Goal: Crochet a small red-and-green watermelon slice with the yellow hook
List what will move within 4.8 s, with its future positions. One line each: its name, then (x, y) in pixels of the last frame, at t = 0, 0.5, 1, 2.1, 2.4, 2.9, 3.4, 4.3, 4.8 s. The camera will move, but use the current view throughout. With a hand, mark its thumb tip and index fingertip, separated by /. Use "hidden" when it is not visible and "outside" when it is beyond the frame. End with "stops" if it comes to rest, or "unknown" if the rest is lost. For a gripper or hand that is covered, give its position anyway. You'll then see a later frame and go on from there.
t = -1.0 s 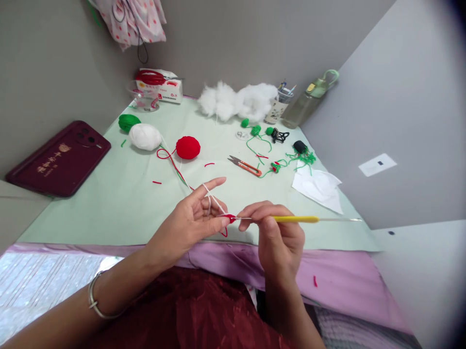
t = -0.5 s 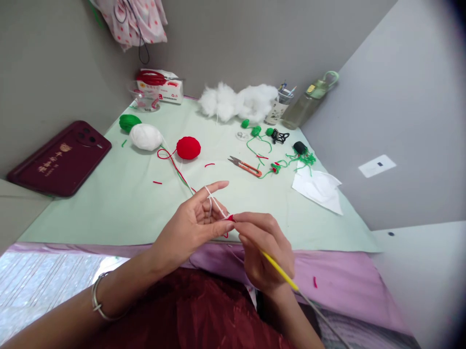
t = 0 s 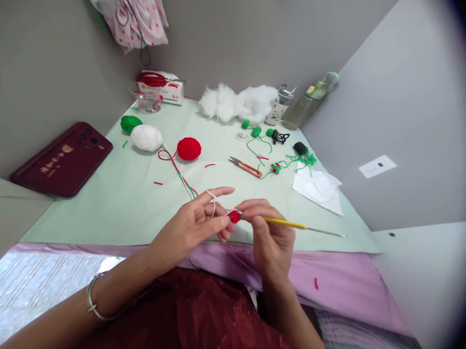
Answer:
yellow-handled crochet hook: (285, 224) (283, 225) (273, 231) (269, 280) (279, 267) (277, 269) (288, 248) (301, 252) (284, 225)
small red crochet piece: (234, 217) (230, 223) (232, 221) (235, 229) (235, 227) (238, 226) (236, 224) (229, 221) (234, 224)
left hand: (234, 216)/(233, 191) (231, 215)/(229, 190) (234, 212)/(226, 183) (239, 217)/(237, 192) (240, 224)/(233, 188) (242, 228)/(237, 190) (242, 219)/(231, 188) (231, 224)/(226, 178) (237, 222)/(236, 190)
right hand: (252, 216)/(241, 219) (249, 218)/(237, 224) (236, 218)/(233, 215) (238, 238)/(237, 230) (245, 227)/(242, 226) (245, 229)/(241, 228) (247, 228)/(249, 222) (255, 232)/(250, 231) (251, 221)/(246, 219)

